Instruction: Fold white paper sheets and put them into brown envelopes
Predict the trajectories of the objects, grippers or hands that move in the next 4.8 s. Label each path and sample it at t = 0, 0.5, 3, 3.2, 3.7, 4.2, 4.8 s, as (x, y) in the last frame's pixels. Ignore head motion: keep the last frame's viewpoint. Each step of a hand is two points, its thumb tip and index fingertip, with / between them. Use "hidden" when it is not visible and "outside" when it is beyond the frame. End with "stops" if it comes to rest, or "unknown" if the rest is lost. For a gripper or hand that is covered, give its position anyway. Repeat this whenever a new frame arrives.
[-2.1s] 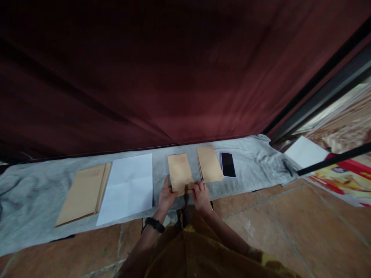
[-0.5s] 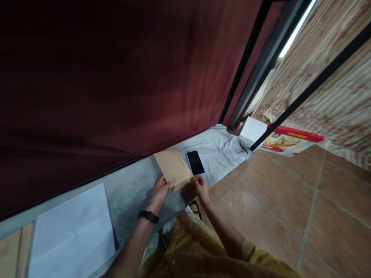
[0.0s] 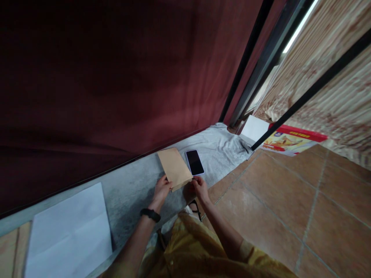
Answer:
right hand: (193, 180)/(192, 179) (191, 179)/(190, 179) (180, 169)/(183, 170) (181, 170)/(183, 170) (181, 171)/(184, 167) (182, 178)/(183, 169) (182, 179)/(183, 170)

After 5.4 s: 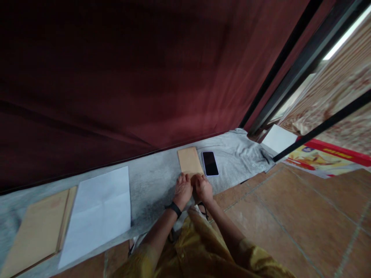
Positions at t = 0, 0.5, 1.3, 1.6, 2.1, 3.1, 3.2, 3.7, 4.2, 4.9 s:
white paper sheet: (99, 212) (99, 212) (100, 210) (98, 211) (99, 212) (117, 204) (125, 200) (135, 195) (137, 196) (131, 198)
left hand: (189, 186)/(189, 176) (190, 188)/(189, 178) (128, 222)/(114, 213) (135, 221)/(123, 211) (129, 234)/(117, 223) (102, 240)/(107, 221) (100, 240)/(102, 223) (110, 224)/(107, 219) (115, 220)/(113, 217) unknown
right hand: (198, 180)/(196, 177) (198, 181)/(196, 177) (198, 181)/(197, 176) (185, 194)/(180, 188) (133, 224)/(129, 216) (151, 208)/(141, 208) (155, 206)/(146, 206) (166, 202)/(159, 201) (169, 202)/(163, 201) (165, 206)/(158, 204)

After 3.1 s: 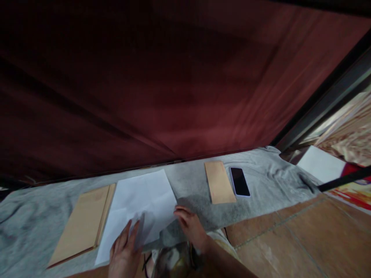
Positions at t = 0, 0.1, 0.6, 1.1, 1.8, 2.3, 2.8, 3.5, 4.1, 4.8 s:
white paper sheet: (149, 207) (156, 204) (164, 201) (167, 203) (161, 204) (163, 203) (166, 201) (167, 191) (172, 189) (180, 219)
left hand: (135, 243)/(140, 223) (133, 242)/(135, 223) (144, 227)/(138, 220) (149, 224)/(145, 220) unknown
right hand: (180, 218)/(171, 216) (184, 217)/(176, 215) (194, 215)/(187, 212) (197, 216)/(191, 213) (193, 219)/(185, 215) (190, 207)/(186, 199) (183, 190)/(183, 195) (188, 184)/(191, 187) (195, 187)/(193, 185) (204, 223)/(196, 215)

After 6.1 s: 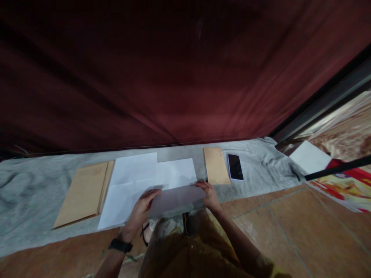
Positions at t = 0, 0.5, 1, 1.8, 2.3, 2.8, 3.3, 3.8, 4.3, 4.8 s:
white paper sheet: (177, 187) (174, 175) stops
left hand: (156, 204)/(162, 193) (157, 189)/(156, 184) (157, 187)/(154, 179) (157, 187)/(152, 178) (157, 188)/(155, 179) (174, 185)/(173, 174) (176, 186)/(176, 173) (174, 187)/(170, 176) (165, 191)/(159, 180) (176, 176)/(172, 167)
right hand: (198, 196)/(194, 187) (196, 183)/(196, 181) (195, 180)/(196, 175) (194, 179)/(196, 173) (194, 179)/(196, 173) (182, 178)/(181, 170) (175, 180)/(174, 171) (183, 182)/(183, 171) (188, 183)/(191, 172) (184, 184)/(185, 174)

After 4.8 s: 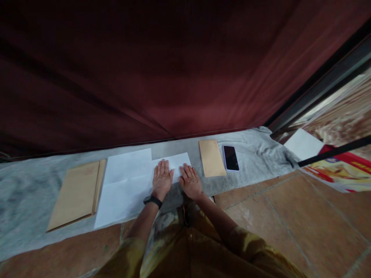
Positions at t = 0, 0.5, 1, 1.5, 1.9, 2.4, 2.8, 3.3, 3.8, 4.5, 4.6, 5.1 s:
white paper sheet: (172, 168) (172, 169) (171, 170) (187, 168) (180, 172) (177, 176) stops
left hand: (172, 171)/(167, 162) (163, 178)/(155, 169) (162, 182)/(156, 172) (167, 186)/(177, 171) (170, 190)/(181, 177) (168, 192)/(178, 181) (163, 197)/(176, 183) (160, 198)/(177, 187) (165, 205)/(175, 193) (164, 206)/(175, 194) (164, 206)/(175, 194) (168, 204)/(175, 190)
right hand: (180, 178)/(181, 168) (187, 178)/(190, 168) (189, 170)/(189, 167) (196, 179)/(196, 178) (187, 185)/(186, 189) (183, 199)/(182, 200) (201, 184)/(196, 180) (193, 178)/(186, 173) (169, 185)/(162, 181) (165, 174)/(161, 168) (166, 172)/(161, 166) (186, 172)/(183, 162)

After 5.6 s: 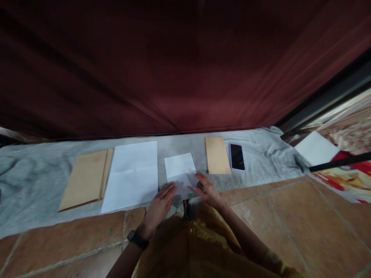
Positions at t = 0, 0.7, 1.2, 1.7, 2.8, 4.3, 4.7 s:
white paper sheet: (181, 174) (180, 171) (181, 169) stops
left hand: (171, 197)/(178, 189) (170, 181)/(169, 183) (167, 176)/(165, 170) (167, 173)/(165, 164) (167, 167)/(165, 160) stops
right hand: (194, 190)/(193, 176) (195, 178)/(194, 181) (194, 171)/(194, 173) (193, 168)/(194, 170) (192, 163)/(195, 164) (192, 162)/(196, 162) (180, 170)/(179, 163)

